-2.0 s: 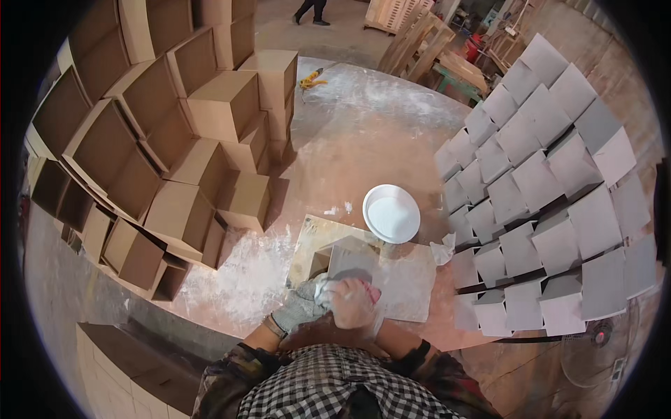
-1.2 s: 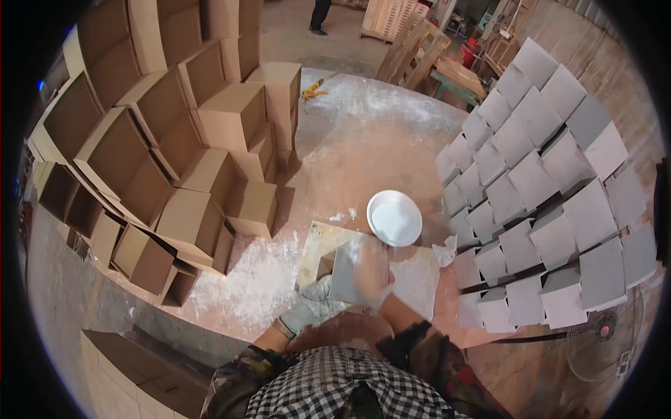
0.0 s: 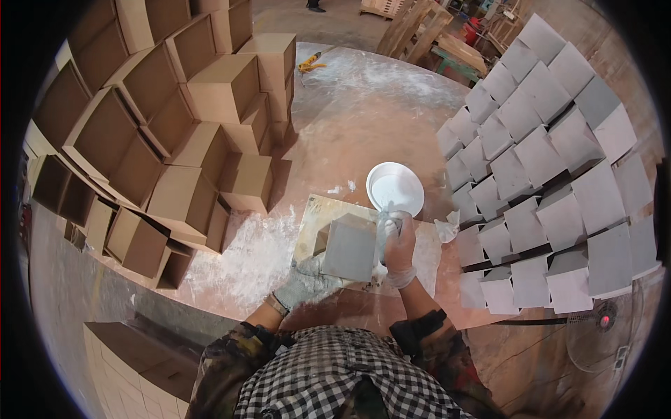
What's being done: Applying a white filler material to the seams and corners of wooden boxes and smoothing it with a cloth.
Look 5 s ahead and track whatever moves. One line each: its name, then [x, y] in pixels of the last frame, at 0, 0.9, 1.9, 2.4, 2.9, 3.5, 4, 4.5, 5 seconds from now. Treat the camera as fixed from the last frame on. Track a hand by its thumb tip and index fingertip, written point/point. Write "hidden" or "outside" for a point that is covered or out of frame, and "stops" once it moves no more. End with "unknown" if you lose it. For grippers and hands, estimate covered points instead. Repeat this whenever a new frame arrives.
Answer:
open wooden box partly coated in white filler: [348, 249] hidden [347, 249] [339, 250] [345, 256] [343, 233] [346, 251] [327, 223] [312, 225]
wadded grey-white wiping cloth: [386, 228] [318, 278] [320, 241] [316, 228] [347, 280] [394, 246] [375, 238] [380, 261] [387, 235]
right hand: [387, 223]/[391, 216] [327, 283]/[320, 275] [324, 253]/[317, 250] [321, 241]/[316, 234] [341, 302]/[340, 297] [394, 246]/[396, 241] [371, 239]/[372, 236] [375, 260]/[376, 258] [393, 225]/[392, 214]

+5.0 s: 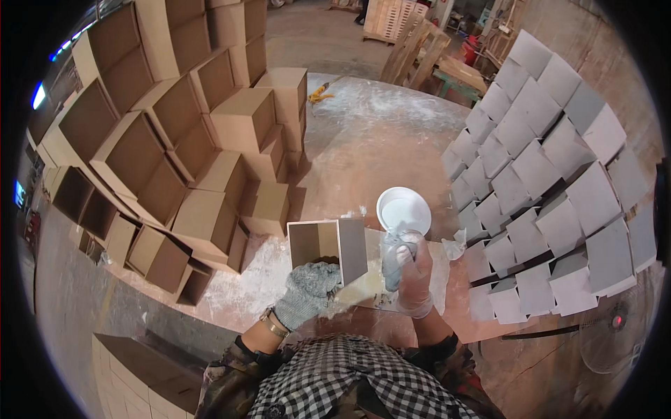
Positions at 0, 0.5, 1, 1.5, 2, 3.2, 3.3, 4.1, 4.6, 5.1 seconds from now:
open wooden box partly coated in white filler: [327, 251] [336, 271] [339, 260] [342, 266] [355, 282] stops
wadded grey-white wiping cloth: [395, 258] [387, 279] [366, 260] [378, 275] [391, 290] [375, 278] [376, 275] [378, 277] [371, 279] [369, 284]
left hand: [339, 287]/[341, 274] [346, 312]/[349, 299] [346, 303]/[346, 298] [345, 289]/[350, 285] [348, 264]/[349, 258] [350, 312]/[351, 299] [347, 311]/[350, 299] [348, 312]/[350, 298] [352, 313]/[355, 299] [357, 313]/[355, 299]
right hand: [400, 248]/[399, 239] [386, 272]/[384, 268] [366, 264]/[371, 254] [394, 295]/[388, 301] [394, 289]/[392, 286] [379, 281]/[375, 273] [379, 281]/[375, 273] [384, 275]/[387, 261] [375, 285]/[372, 278] [371, 288]/[371, 281]

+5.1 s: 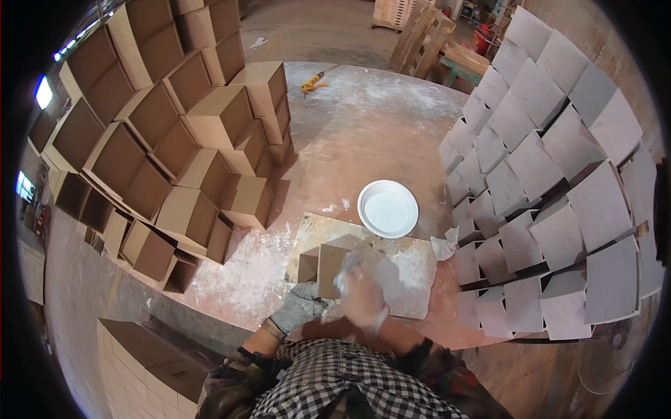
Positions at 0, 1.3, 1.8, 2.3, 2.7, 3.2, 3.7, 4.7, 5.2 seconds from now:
wadded grey-white wiping cloth: [344, 278] [340, 291] [337, 293] [341, 292] [337, 264] [336, 263] [341, 291] [383, 287] [364, 294]
left hand: [331, 306]/[331, 291] [338, 306]/[341, 298] [339, 306]/[342, 297] [343, 303]/[351, 294] [341, 303]/[349, 292] [338, 306]/[348, 294] [338, 300]/[349, 285] [340, 302]/[342, 288] [338, 306]/[342, 294]
right hand: [346, 281]/[346, 274] [347, 285]/[341, 281] [344, 289]/[338, 285] [343, 288]/[337, 283] [343, 274]/[337, 267] [338, 272]/[334, 267] [347, 300]/[341, 291] [383, 282]/[380, 277] [364, 298]/[360, 293]

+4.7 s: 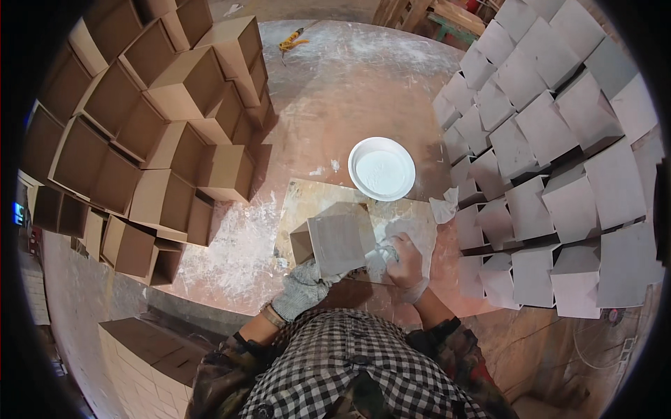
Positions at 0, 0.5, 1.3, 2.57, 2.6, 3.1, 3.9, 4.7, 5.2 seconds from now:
wadded grey-white wiping cloth: [382, 259] [361, 268] [336, 242] [321, 214] [322, 212] [311, 226] [320, 236] [340, 268] [345, 227]
left hand: [336, 278]/[337, 262] [333, 282]/[337, 269] [332, 285]/[335, 278] [341, 284]/[342, 270] [340, 284]/[340, 271] [333, 288]/[336, 273] [329, 282]/[332, 265] stops
right hand: [382, 253]/[378, 248] [361, 273]/[357, 268] [335, 259]/[327, 250] [324, 228]/[320, 224] [325, 232]/[320, 228] [319, 242]/[312, 238] [330, 248]/[325, 242] [343, 275]/[339, 273] [342, 230]/[342, 222]

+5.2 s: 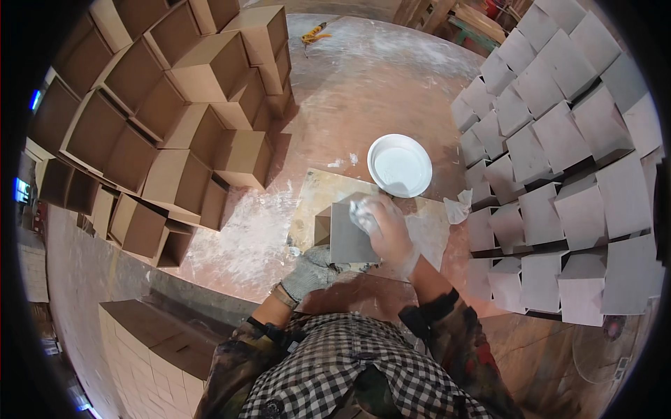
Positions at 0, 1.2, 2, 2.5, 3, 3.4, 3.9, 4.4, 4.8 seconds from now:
open wooden box partly coated in white filler: [349, 233] [332, 215] [344, 240] [349, 228] [338, 239] [338, 225] [341, 222] [347, 223] [352, 221]
wadded grey-white wiping cloth: [363, 216] [418, 262] [373, 216] [373, 265] [352, 222] [357, 225] [355, 227] [377, 212] [376, 193]
left hand: [345, 267]/[347, 258] [337, 265]/[332, 250] [341, 231]/[346, 220] [341, 215]/[349, 209] [336, 214]/[346, 210] [343, 258]/[346, 242] [338, 247]/[346, 237] [354, 255]/[353, 243] [358, 254]/[355, 240]
right hand: [359, 219]/[359, 211] [444, 246]/[427, 236] [369, 222]/[370, 213] [371, 275]/[368, 264] [362, 229]/[356, 216] [363, 232]/[359, 225] [360, 238]/[358, 229] [375, 223]/[374, 219] [377, 204]/[376, 196]

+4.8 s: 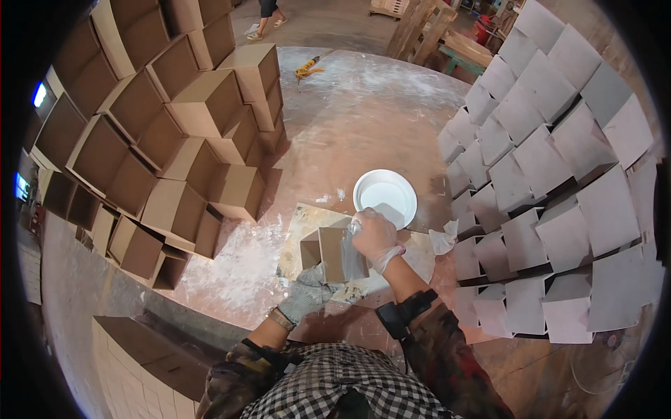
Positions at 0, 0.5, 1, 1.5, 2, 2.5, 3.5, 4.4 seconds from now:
wadded grey-white wiping cloth: [356, 227] [356, 233] [351, 245] [355, 257] [360, 232] [344, 253] [360, 228] [360, 244]
left hand: [340, 285]/[337, 272] [332, 287]/[332, 273] [334, 287]/[333, 274] [346, 286]/[349, 269] [348, 278]/[350, 260] [338, 281]/[342, 262] [360, 263]/[362, 243] [355, 279]/[348, 261]
right hand: [358, 237]/[357, 230] [354, 245]/[352, 238] [354, 253]/[353, 247] [360, 265]/[356, 254] [352, 226]/[356, 224] [339, 270]/[340, 247] [354, 240]/[356, 231] [360, 248]/[361, 240]

